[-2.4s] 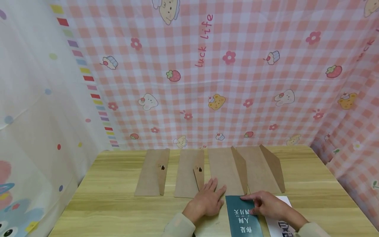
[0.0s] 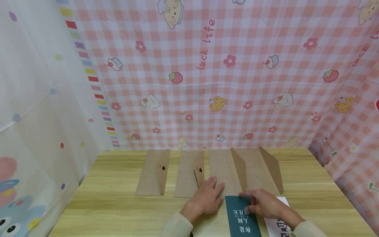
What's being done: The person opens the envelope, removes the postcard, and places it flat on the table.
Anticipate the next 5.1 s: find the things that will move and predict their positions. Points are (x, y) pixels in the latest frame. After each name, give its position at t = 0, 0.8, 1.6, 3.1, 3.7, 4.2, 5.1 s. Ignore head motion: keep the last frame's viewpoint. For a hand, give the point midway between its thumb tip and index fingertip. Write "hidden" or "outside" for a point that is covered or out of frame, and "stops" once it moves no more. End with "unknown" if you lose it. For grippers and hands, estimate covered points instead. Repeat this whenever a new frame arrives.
left hand: (222, 187) (208, 176) (196, 173) (190, 176) (190, 176) unknown
right hand: (238, 199) (228, 189) (215, 180) (199, 176) stops

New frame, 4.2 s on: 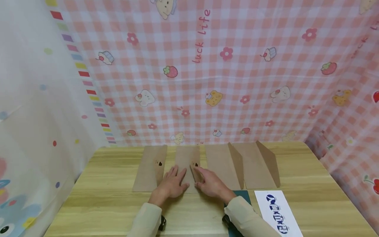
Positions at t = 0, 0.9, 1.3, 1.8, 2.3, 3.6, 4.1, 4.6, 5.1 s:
right hand: (193, 172) (193, 171) (194, 171) (195, 171) (197, 171) (204, 171) (203, 171) (201, 169) (200, 166)

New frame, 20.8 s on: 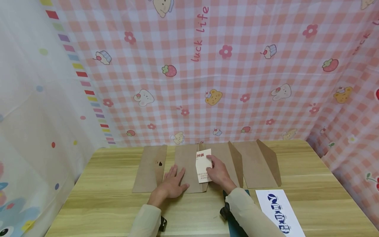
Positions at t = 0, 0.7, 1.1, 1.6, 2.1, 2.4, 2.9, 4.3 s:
right hand: (205, 160) (207, 160) (208, 159) (209, 159) (210, 160) (209, 160) (210, 160) (214, 159)

